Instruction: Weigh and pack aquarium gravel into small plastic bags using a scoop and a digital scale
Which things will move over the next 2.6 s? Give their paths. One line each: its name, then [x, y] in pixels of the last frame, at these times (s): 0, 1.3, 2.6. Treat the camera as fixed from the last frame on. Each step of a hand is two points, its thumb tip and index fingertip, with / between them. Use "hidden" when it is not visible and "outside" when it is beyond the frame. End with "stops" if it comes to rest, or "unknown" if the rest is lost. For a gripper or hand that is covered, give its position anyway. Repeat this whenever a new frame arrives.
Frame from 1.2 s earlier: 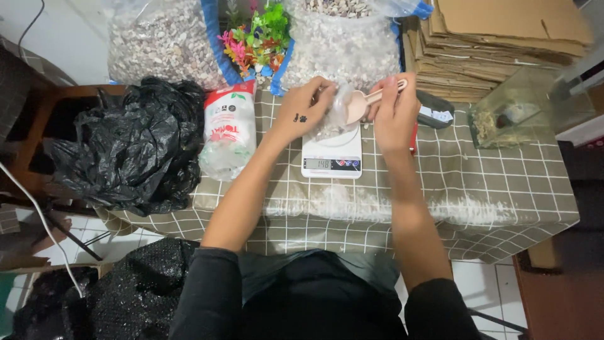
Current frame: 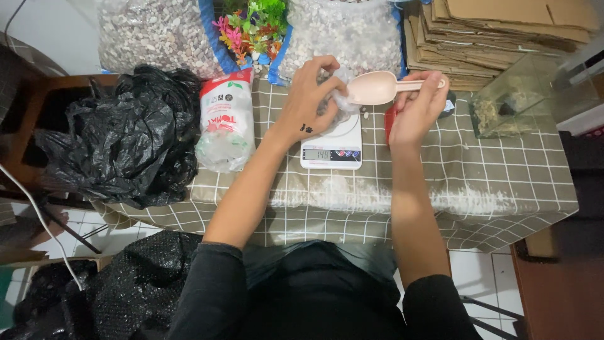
pale pink plastic scoop: [387, 87] [418, 79] outside
left hand: [331, 102]/[340, 93] [348, 95]/[360, 71] [297, 14]/[306, 3]
right hand: [437, 75]/[420, 80] [473, 82]/[457, 83] outside

